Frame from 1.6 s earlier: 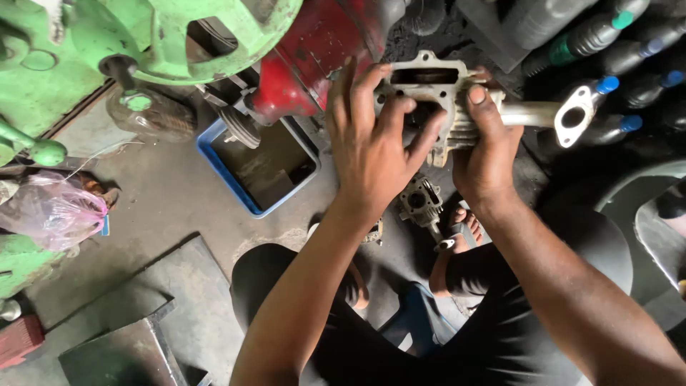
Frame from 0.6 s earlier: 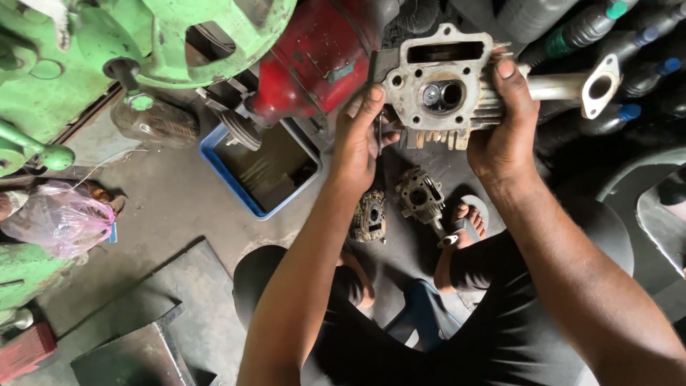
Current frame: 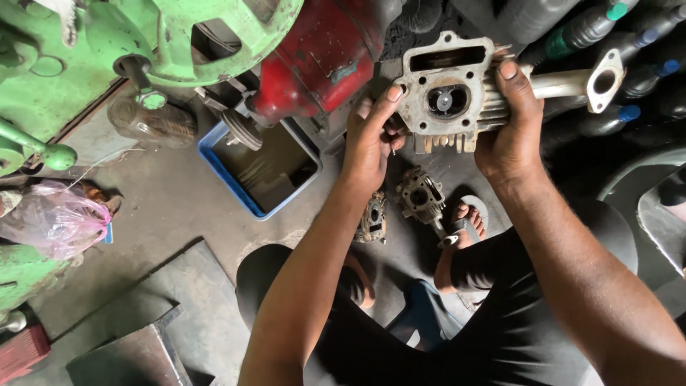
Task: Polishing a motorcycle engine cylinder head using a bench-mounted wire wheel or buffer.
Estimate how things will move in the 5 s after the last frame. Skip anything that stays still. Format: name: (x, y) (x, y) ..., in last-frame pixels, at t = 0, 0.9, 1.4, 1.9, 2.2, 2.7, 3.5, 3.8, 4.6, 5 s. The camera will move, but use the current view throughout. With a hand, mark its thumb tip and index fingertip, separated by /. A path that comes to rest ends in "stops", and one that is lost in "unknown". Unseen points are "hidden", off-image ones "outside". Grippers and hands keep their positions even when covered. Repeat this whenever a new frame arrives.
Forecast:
silver cylinder head with long intake pipe: (454, 96) (449, 95) (483, 98) (511, 119) (526, 130) (486, 127) (482, 109) (449, 99) (435, 88) (431, 80)
pair of engine valves: (390, 139) (417, 117) (376, 154) (407, 166) (401, 175) stops
left hand: (392, 92)/(391, 96) (422, 128)/(413, 105) (385, 156)/(382, 154) (398, 174)/(406, 171) (377, 176)/(378, 171) (355, 162)/(353, 178) (491, 146)/(462, 104) (460, 126)/(432, 97) (443, 102)/(412, 86) (438, 91)/(412, 77)
right hand: (509, 70)/(485, 60) (460, 75)/(489, 56) (551, 64)/(538, 64) unknown

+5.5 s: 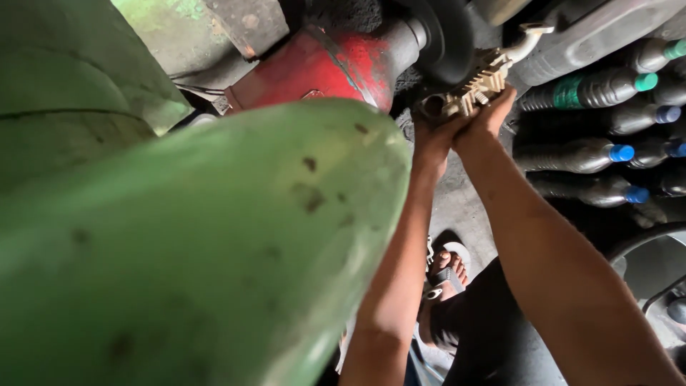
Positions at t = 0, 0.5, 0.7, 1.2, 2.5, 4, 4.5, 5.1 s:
silver cylinder head with long intake pipe: (463, 91) (450, 102) (451, 104) (460, 95) (458, 94) (492, 90) (470, 96) (455, 106)
left hand: (469, 116)/(440, 92) (457, 124)/(421, 104) (459, 125)/(414, 104) (466, 117)/(444, 93) (464, 116)/(434, 91) (490, 119)/(467, 86) (472, 123)/(434, 95) (472, 132)/(417, 111)
right hand: (511, 82)/(473, 68) (495, 93)/(456, 83) (491, 96)/(452, 89) (506, 94)/(469, 81) (503, 90)/(467, 80) (537, 100)/(498, 76) (518, 94)/(478, 81) (506, 84)/(460, 83)

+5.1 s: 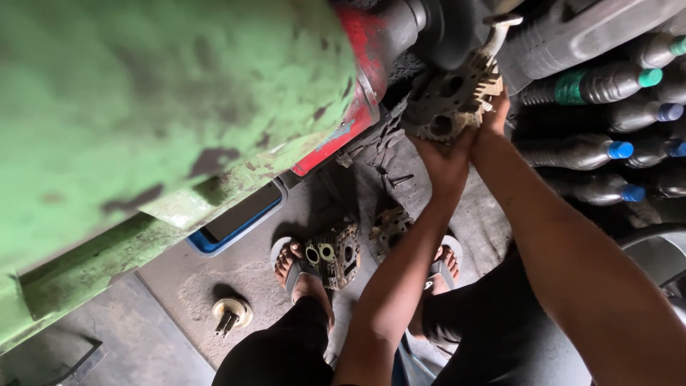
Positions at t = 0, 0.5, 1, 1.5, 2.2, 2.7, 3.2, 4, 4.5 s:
silver cylinder head with long intake pipe: (456, 99) (469, 93) (500, 76) (467, 92) (493, 72) (473, 80) (462, 83) (465, 84) (486, 111)
left hand: (475, 126)/(419, 103) (480, 121)/(435, 89) (501, 110)/(465, 73) (483, 122)/(439, 94) (498, 108)/(455, 70) (483, 106)/(459, 79) (475, 99)/(432, 76) (487, 118)/(440, 102) (495, 165)/(456, 92)
right hand: (506, 78)/(460, 75) (523, 87)/(479, 75) (539, 84)/(500, 71) (522, 78)/(477, 68) (527, 81)/(477, 74) (514, 71)/(465, 65) (512, 70)/(466, 61) (517, 64)/(465, 66) (522, 77)/(477, 87)

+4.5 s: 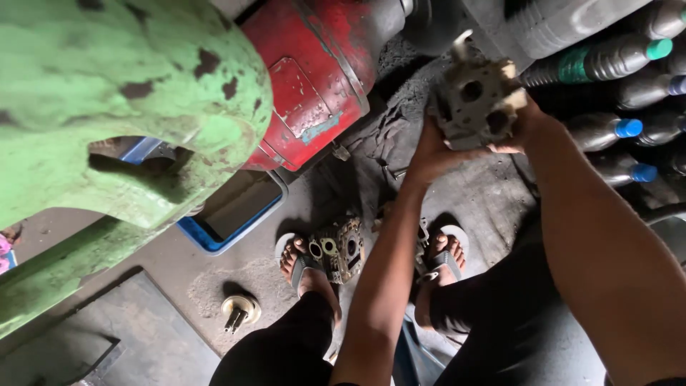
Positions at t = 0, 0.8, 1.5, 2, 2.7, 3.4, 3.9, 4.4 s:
silver cylinder head with long intake pipe: (475, 102) (438, 67) (461, 58) (444, 65) (459, 72) (500, 105) (428, 89) (444, 71)
left hand: (485, 157)/(443, 84) (483, 76)/(398, 68) (488, 80)/(415, 60) (490, 69)/(426, 53) (506, 93)/(426, 84) (486, 148)/(462, 107) (460, 103)/(433, 90) (464, 98)/(442, 82)
right hand: (510, 66)/(466, 78) (491, 49)/(448, 48) (516, 32)/(477, 23) (500, 47)/(466, 49) (517, 52)/(484, 49) (527, 51)/(498, 64) (487, 50)/(433, 67) (497, 53)/(459, 54)

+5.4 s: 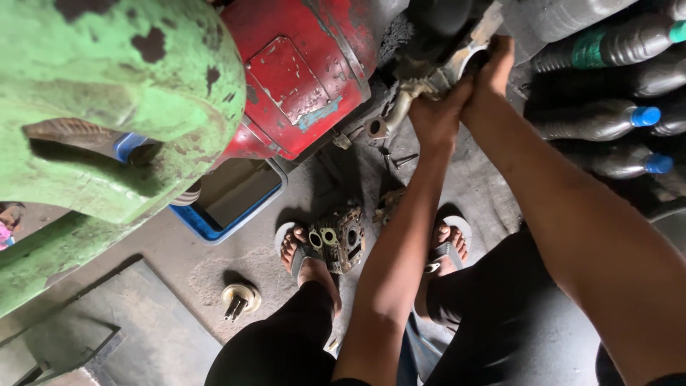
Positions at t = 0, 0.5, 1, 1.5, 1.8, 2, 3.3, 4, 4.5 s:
silver cylinder head with long intake pipe: (450, 59) (461, 49) (457, 49) (445, 72) (474, 98) (508, 89) (484, 133) (475, 142) (470, 144)
left hand: (464, 79)/(444, 58) (473, 71)/(459, 55) (473, 69)/(460, 56) (482, 100)/(458, 90) (495, 136)/(482, 116) (493, 136)/(472, 101) (457, 140)/(448, 132) (382, 159)/(379, 157) (392, 174)/(383, 165)
right hand: (505, 33)/(471, 36) (518, 25)/(477, 22) (515, 24)/(473, 19) (497, 37)/(452, 48) (536, 36)/(482, 59) (526, 56)/(517, 63) (483, 98)/(477, 102) (471, 109)/(471, 107) (464, 115)/(468, 109)

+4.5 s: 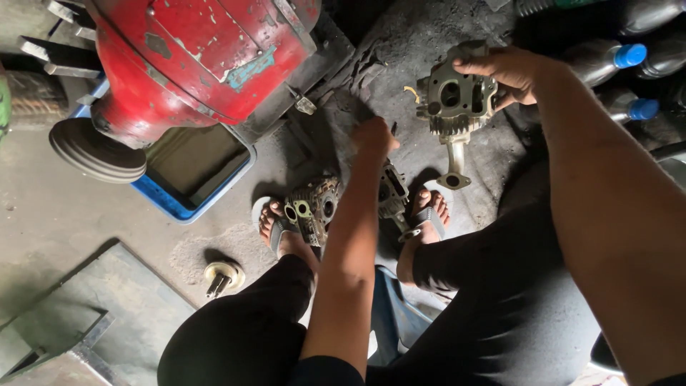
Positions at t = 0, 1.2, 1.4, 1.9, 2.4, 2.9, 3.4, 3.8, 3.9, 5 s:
silver cylinder head with long intake pipe: (458, 96) (477, 103) (482, 105) (483, 119) (262, 244) (253, 262) (233, 264) stops
grimy cylinder head with intake pipe: (391, 191) (391, 191) (391, 191) (391, 191) (391, 191) (391, 191) (400, 199) (394, 164) (394, 143) (420, 23)
left hand: (389, 144)/(380, 135) (436, 95)/(441, 87) (446, 101)/(449, 91) (493, 105)/(425, 66) (307, 221)/(275, 170) (266, 247)/(210, 233) (387, 207)/(419, 188) (383, 196)/(394, 142) (393, 180)/(385, 119) (445, 55)/(387, 48)
right hand: (455, 68)/(462, 63) (453, 63)/(466, 55) (451, 66)/(467, 60) (457, 79)/(460, 76) (449, 77)/(451, 77) (448, 78)/(449, 83) (469, 69)/(462, 64) (471, 64)/(471, 68) (473, 55)/(468, 66) outside

